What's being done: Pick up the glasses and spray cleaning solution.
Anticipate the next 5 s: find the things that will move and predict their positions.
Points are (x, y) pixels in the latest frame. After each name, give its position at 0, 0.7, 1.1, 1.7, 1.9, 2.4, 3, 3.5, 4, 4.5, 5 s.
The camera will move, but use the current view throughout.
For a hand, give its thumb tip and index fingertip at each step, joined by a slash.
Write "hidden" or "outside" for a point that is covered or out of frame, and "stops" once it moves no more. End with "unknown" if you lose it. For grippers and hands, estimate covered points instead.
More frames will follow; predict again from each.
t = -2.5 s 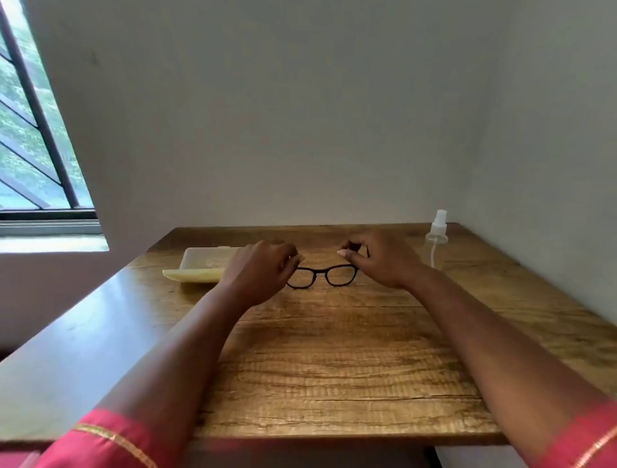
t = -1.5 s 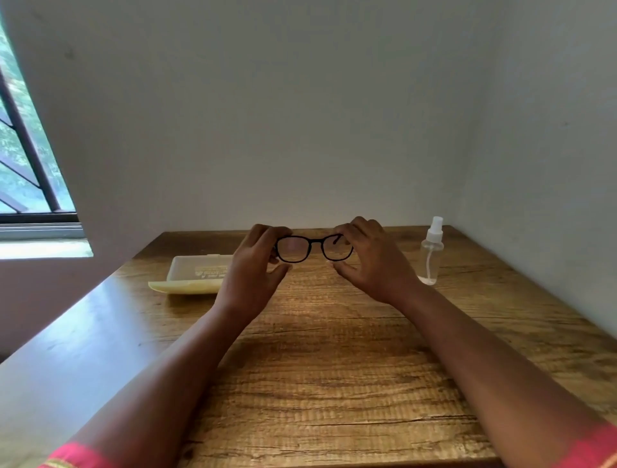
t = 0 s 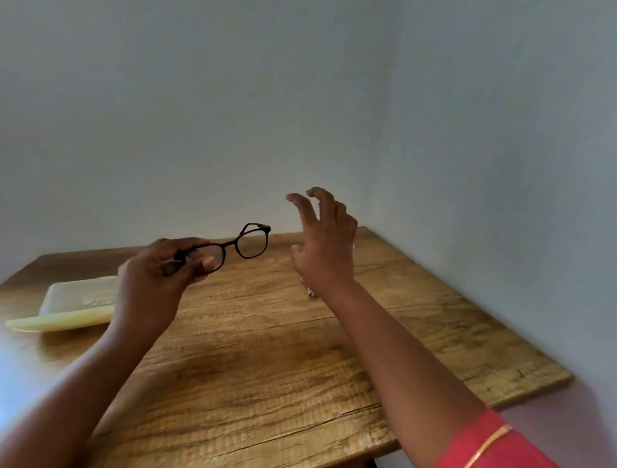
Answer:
black-framed glasses: (228, 247) (228, 248) (222, 248) (221, 246) (216, 249) stops
clear spray bottle with white nozzle: hidden (344, 241) (306, 236) (260, 261) (263, 264) (254, 270) (244, 259) (220, 256) (224, 251) (270, 236) (271, 236)
left hand: (211, 260)/(207, 240) (207, 254)/(206, 240) (198, 254)/(202, 239) (215, 277)/(198, 238) (208, 271)/(189, 234) (213, 262)/(188, 229) (218, 264)/(187, 230) (217, 264)/(186, 231) (218, 265)/(184, 233) stops
right hand: (304, 249)/(293, 198) (337, 270)/(359, 200) (295, 245)/(318, 192) (255, 274)/(241, 219) (256, 268)/(242, 218) (245, 281)/(229, 226) (242, 272)/(224, 216) (243, 273)/(215, 228) (245, 265)/(220, 223) (287, 253)/(263, 211) (287, 249)/(265, 206)

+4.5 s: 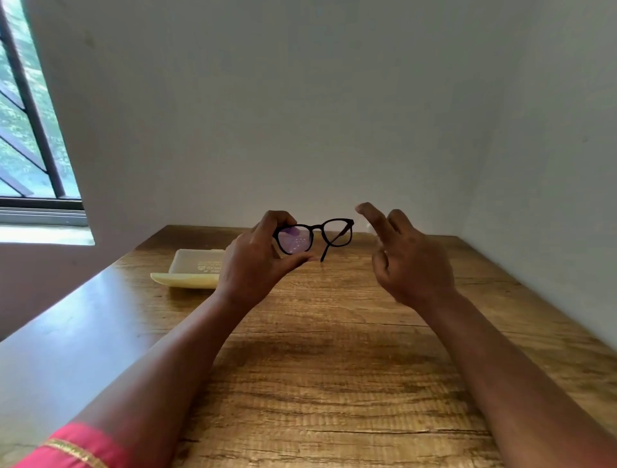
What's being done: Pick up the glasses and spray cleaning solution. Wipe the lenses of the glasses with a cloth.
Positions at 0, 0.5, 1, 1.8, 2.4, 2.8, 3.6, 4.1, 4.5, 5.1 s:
black-framed glasses: (316, 233) (317, 233) (318, 233) (319, 235) (320, 234) (304, 230) (314, 235) (315, 243) (322, 231) (329, 223)
clear spray bottle with white nozzle: (373, 232) (374, 231) (462, 235) (454, 264) stops
small grey-green cleaning cloth: (399, 284) (399, 284) (399, 284) (399, 284) (350, 214) (291, 238) (302, 235) (309, 231) (303, 244) (310, 248)
left hand: (316, 253)/(289, 218) (318, 257)/(291, 221) (317, 256)/(290, 219) (317, 256)/(291, 220) (319, 255)/(292, 219) (315, 250)/(295, 218) (321, 251)/(298, 218) (312, 256)/(301, 219) (311, 252)/(305, 217) (308, 250)/(300, 220)
right hand: (382, 251)/(364, 207) (382, 248)/(368, 202) (450, 255)/(479, 201) (386, 276)/(390, 258) (358, 225)/(357, 214) (310, 247)/(300, 238) (324, 253)/(307, 235) (333, 242)/(315, 226) (321, 260)/(299, 237) (322, 269)/(315, 234)

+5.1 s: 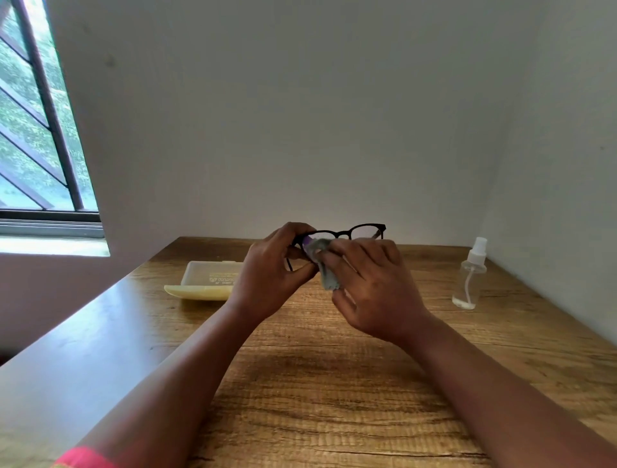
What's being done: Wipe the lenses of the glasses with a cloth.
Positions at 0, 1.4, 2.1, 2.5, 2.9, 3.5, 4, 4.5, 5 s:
black-framed glasses: (341, 234) (341, 236) (337, 231) (347, 236) (330, 230) (333, 231) (342, 238) (325, 246) (328, 248)
small grey-green cleaning cloth: (323, 261) (304, 247) (314, 239) (308, 240) (338, 236) (339, 236) (366, 229) (319, 240) (327, 233)
left hand: (320, 262)/(312, 232) (318, 262)/(309, 234) (321, 259)/(305, 231) (324, 263)/(310, 224) (322, 256)/(308, 221) (319, 257)/(306, 225) (323, 264)/(313, 229) (326, 263)/(311, 209) (329, 266)/(304, 202)
right hand: (335, 281)/(327, 246) (327, 267)/(309, 252) (345, 259)/(319, 238) (335, 261)/(310, 243) (369, 257)/(343, 222) (355, 258)/(345, 230) (387, 250)/(372, 222) (341, 257)/(325, 233) (351, 250)/(335, 225)

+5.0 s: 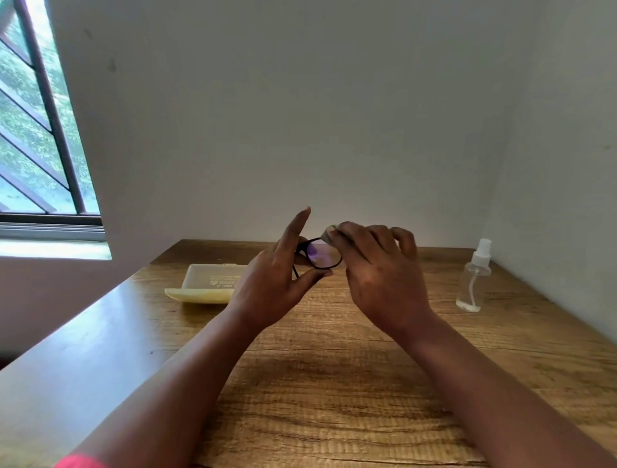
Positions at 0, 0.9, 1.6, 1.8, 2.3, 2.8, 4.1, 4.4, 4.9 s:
black-framed glasses: (330, 250) (342, 240) (325, 251) (344, 241) (345, 239) (342, 238) (340, 234) (340, 233) (347, 238)
small grey-green cleaning cloth: (329, 235) (318, 262) (321, 245) (305, 251) (303, 249) (321, 258) (309, 245) (320, 250) (307, 252)
left hand: (330, 268)/(305, 203) (324, 264)/(303, 203) (332, 268)/(319, 238) (326, 268)/(316, 230) (324, 267)/(315, 223) (326, 264)/(309, 233) (320, 262)/(307, 231) (325, 260)/(307, 230) (328, 264)/(313, 236)
right hand: (353, 253)/(337, 227) (336, 265)/(318, 260) (342, 263)/(328, 242) (331, 267)/(314, 248) (336, 271)/(313, 246) (346, 266)/(328, 250) (336, 264)/(316, 239) (344, 252)/(330, 244) (337, 259)/(316, 242)

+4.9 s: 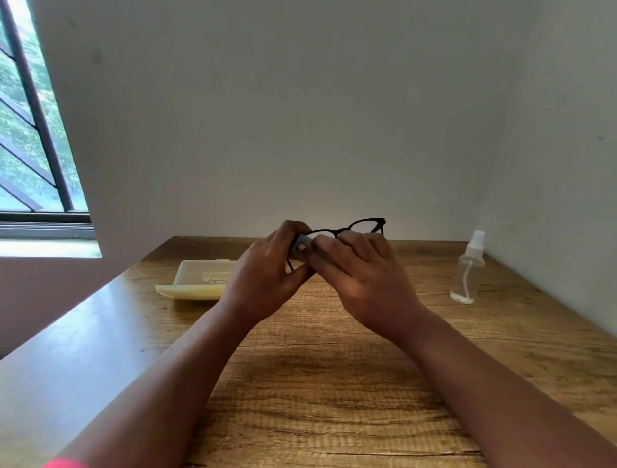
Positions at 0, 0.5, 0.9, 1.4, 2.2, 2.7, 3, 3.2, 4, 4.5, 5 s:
black-framed glasses: (341, 231) (341, 230) (340, 227) (341, 229) (333, 228) (332, 226) (333, 229) (332, 228) stops
small grey-green cleaning cloth: (301, 245) (313, 238) (316, 234) (305, 239) (335, 227) (360, 225) (343, 219) (358, 227) (344, 229) (342, 232) (342, 237)
right hand: (331, 252)/(310, 236) (339, 257)/(320, 231) (346, 246)/(326, 225) (338, 249)/(314, 228) (368, 240)/(344, 217) (381, 243)/(369, 223) (370, 245)/(356, 215) (378, 242)/(370, 227) (366, 250)/(353, 223) (364, 253)/(352, 228) (367, 254)/(351, 235)

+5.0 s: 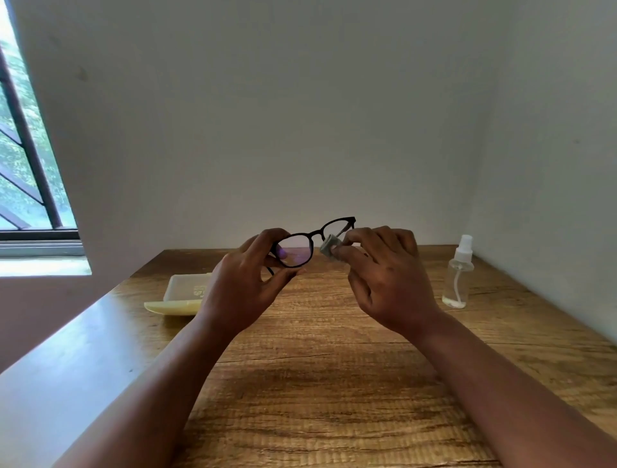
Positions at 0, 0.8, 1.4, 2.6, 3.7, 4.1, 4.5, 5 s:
black-framed glasses: (315, 237) (317, 238) (318, 241) (317, 232) (325, 246) (319, 248) (312, 250) (311, 251)
small grey-green cleaning cloth: (331, 247) (340, 242) (329, 234) (353, 252) (307, 262) (321, 250) (321, 238) (318, 237)
left hand: (301, 267)/(287, 232) (301, 269)/(288, 233) (305, 269)/(291, 234) (300, 264)/(285, 231) (308, 271)/(299, 237) (315, 273)/(294, 221) stops
right hand: (356, 263)/(340, 245) (361, 258)/(350, 243) (351, 260)/(337, 231) (369, 252)/(361, 242) (321, 278)/(307, 271) (333, 271)/(321, 260) (331, 260)/(316, 243) (327, 259)/(312, 240)

